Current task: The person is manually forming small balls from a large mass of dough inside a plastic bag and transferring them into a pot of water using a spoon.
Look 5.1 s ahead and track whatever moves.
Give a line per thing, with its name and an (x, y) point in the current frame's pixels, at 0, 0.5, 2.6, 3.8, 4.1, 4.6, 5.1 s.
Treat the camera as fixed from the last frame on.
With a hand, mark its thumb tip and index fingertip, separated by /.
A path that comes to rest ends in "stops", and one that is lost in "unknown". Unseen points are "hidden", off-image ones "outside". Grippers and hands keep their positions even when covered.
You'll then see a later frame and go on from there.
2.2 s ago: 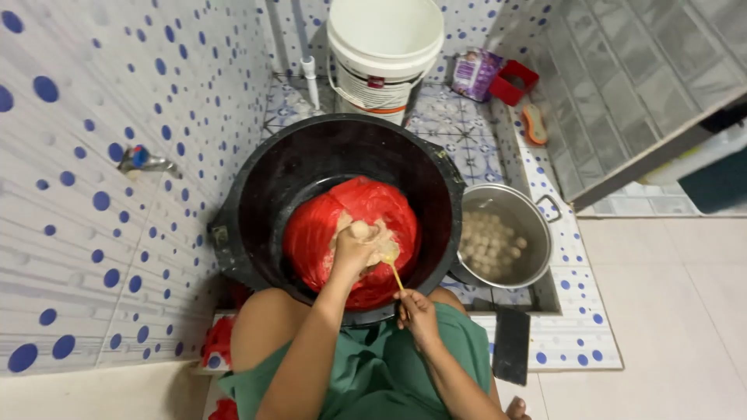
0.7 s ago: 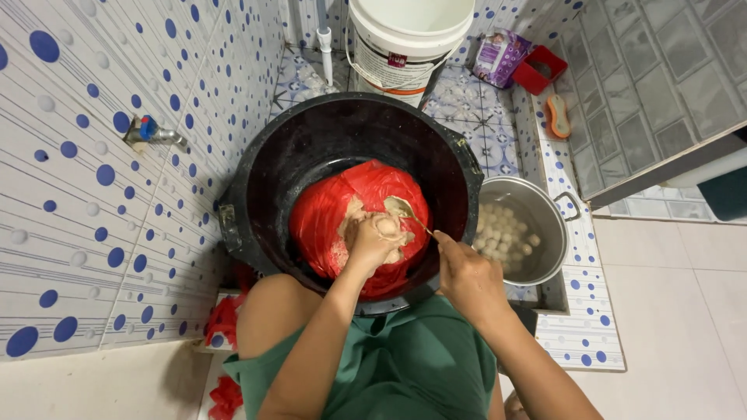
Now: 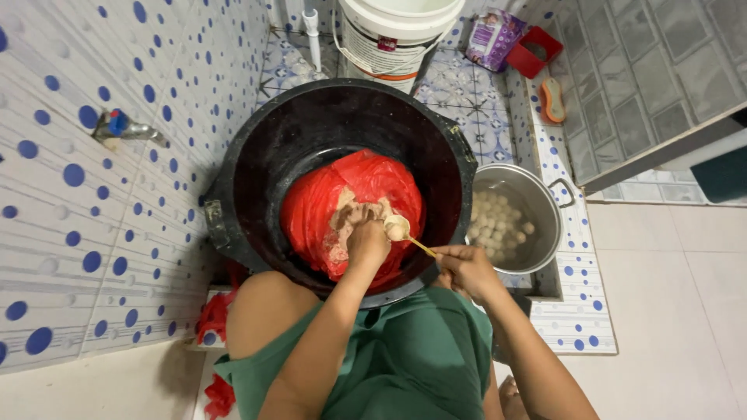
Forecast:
gold metal spoon: (414, 240) (507, 228) (402, 248) (402, 212) stops
small dough ball: (396, 231) (494, 216) hidden hidden hidden hidden hidden
left hand: (385, 238)/(384, 236) (380, 231)/(382, 231) (355, 206)/(359, 216) (389, 214)/(379, 212) (393, 219)/(385, 221) (394, 216)/(384, 213) (381, 205)/(381, 219)
right hand: (439, 259)/(431, 251) (515, 241)/(513, 236) (435, 259)/(428, 255) (419, 231)/(414, 223) stops

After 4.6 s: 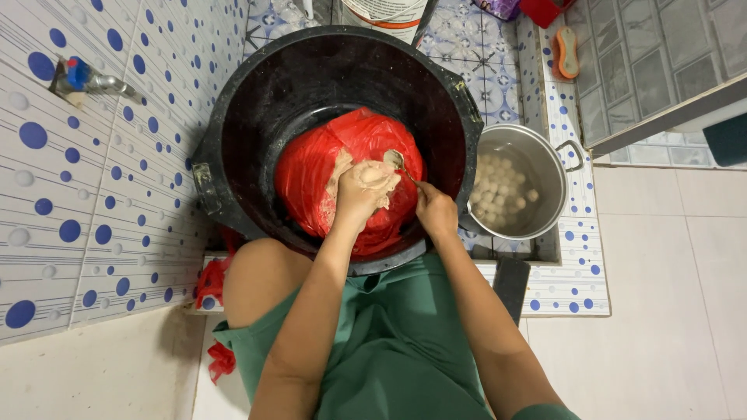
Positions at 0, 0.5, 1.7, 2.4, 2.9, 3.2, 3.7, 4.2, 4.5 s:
gold metal spoon: (405, 171) (404, 172) (404, 172) (405, 173) (419, 161) (428, 155) (406, 170) (404, 196) (473, 177)
small dough ball: (372, 175) (372, 174) (374, 176) (375, 175) (372, 170) (376, 173) (372, 176) (380, 181) (460, 156)
left hand: (398, 175)/(387, 172) (384, 163)/(384, 178) (399, 182)/(389, 175) (402, 177)/(392, 170) (402, 175)/(393, 178) (405, 176)/(393, 166) (397, 183)/(385, 177) (380, 188)/(379, 188) (381, 187)/(377, 186)
right hand: (421, 190)/(416, 183) (421, 190)/(417, 183) (421, 191)/(416, 183) (422, 190)/(417, 183) (435, 183)/(431, 174) (451, 183)/(444, 172) (437, 197)/(428, 189) (430, 214)/(422, 208) (494, 203)/(490, 203)

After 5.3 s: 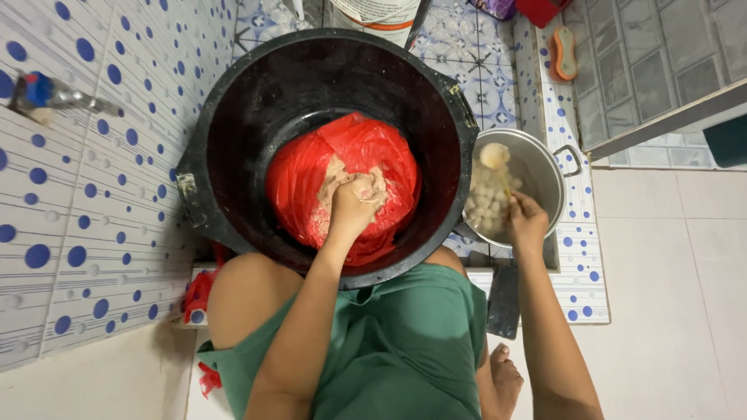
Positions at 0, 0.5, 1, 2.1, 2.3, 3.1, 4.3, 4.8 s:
gold metal spoon: (503, 177) (392, 228) (392, 235) (391, 225) (382, 235) (412, 170) (403, 176) (405, 177)
left hand: (380, 192)/(371, 197) (376, 174)/(359, 184) (373, 178)/(359, 185) (338, 165)/(366, 178) (327, 167)/(361, 176) (355, 163)/(354, 179) (391, 191)/(383, 192) (397, 187)/(388, 182)
right hand: (511, 201)/(508, 197) (411, 249)/(404, 243) (407, 261)/(400, 249) (420, 255)/(407, 240) (412, 267)/(398, 252) (434, 203)/(426, 188) (420, 200)/(415, 188) (421, 200)/(416, 188)

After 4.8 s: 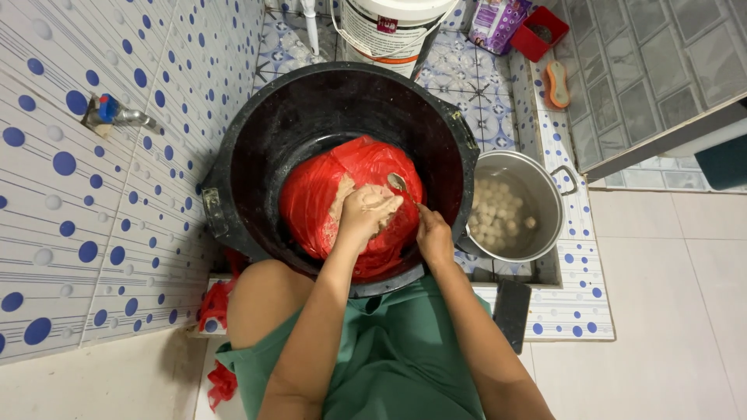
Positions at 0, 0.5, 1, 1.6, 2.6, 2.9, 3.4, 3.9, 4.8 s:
gold metal spoon: (407, 194) (407, 194) (407, 194) (407, 194) (407, 194) (406, 192) (410, 185) (397, 201) (503, 219)
small dough ball: (372, 197) (372, 194) (368, 198) (372, 196) (369, 199) (369, 196) (378, 200) (373, 197) (491, 212)
left hand: (400, 200)/(391, 196) (386, 187)/(384, 202) (396, 205)/(386, 201) (401, 204)/(390, 195) (396, 207)/(389, 204) (381, 185)/(382, 196) (401, 208)/(386, 196) (397, 210)/(388, 200) (376, 217)/(378, 216)
right hand: (422, 216)/(417, 204) (422, 216)/(418, 204) (423, 216)/(417, 205) (422, 217)/(417, 205) (422, 216)/(417, 205) (423, 215)/(417, 204) (440, 215)/(431, 201) (424, 228)/(412, 217) (517, 234)/(513, 229)

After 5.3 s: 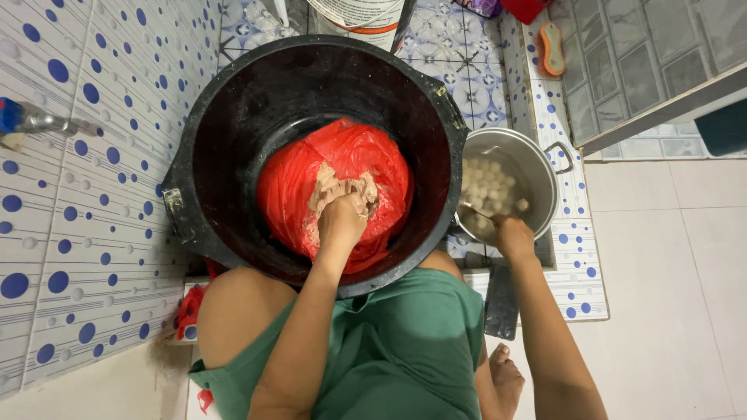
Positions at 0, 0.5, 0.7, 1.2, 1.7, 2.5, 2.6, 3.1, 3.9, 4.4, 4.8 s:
gold metal spoon: (479, 212) (495, 204) (499, 210) hidden hidden (422, 151) (422, 149) (429, 151) (427, 155) (421, 155) (419, 155)
left hand: (362, 212)/(363, 211) (360, 210)/(358, 211) (356, 205)/(354, 208) (331, 188)/(324, 193) (335, 191)/(326, 201) (370, 200)/(368, 192) (376, 204)/(367, 186) (374, 220)/(377, 203) (359, 228)/(359, 220) (359, 186)/(356, 194) (319, 163)/(321, 169)
right hand: (497, 226)/(490, 218) (510, 204)/(507, 202) (519, 206)/(520, 205) (549, 199)/(551, 196) (541, 223)/(541, 221) (434, 178)/(429, 178) (435, 178)/(430, 178) (441, 180)/(436, 179) (439, 183)/(434, 183) (433, 183)/(430, 181) (432, 182)/(429, 182)

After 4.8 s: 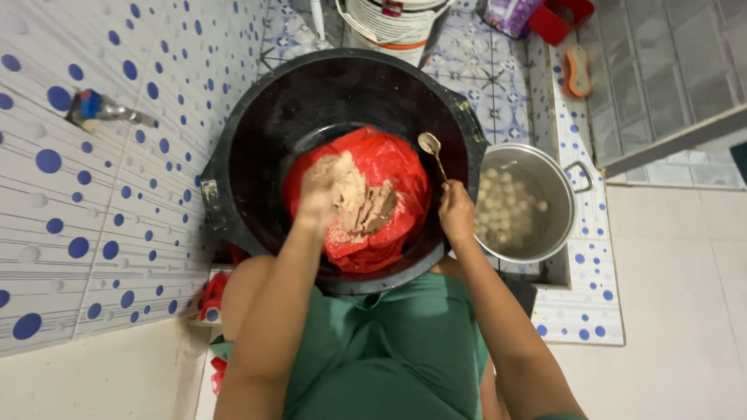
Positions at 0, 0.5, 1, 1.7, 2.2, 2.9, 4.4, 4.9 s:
gold metal spoon: (438, 159) (437, 159) (435, 159) (434, 160) (440, 158) (435, 164) (403, 156) (382, 157)
small dough ball: hidden (336, 158) (345, 166) (348, 165) (349, 158) (350, 159) (360, 160) (358, 162)
left hand: (343, 156)/(344, 162) (376, 177)/(354, 174) (376, 167)/(369, 161) (374, 160)/(369, 167) (375, 172)/(366, 172) (377, 171)/(366, 172) (385, 174)/(379, 156) (389, 174)/(377, 173)
right hand: (448, 185)/(445, 185) (449, 185)/(445, 186) (449, 185)/(445, 187) (448, 185)/(443, 187) (452, 185)/(445, 186) (447, 190)/(437, 192) (432, 184)/(426, 178) (415, 184)/(404, 176)

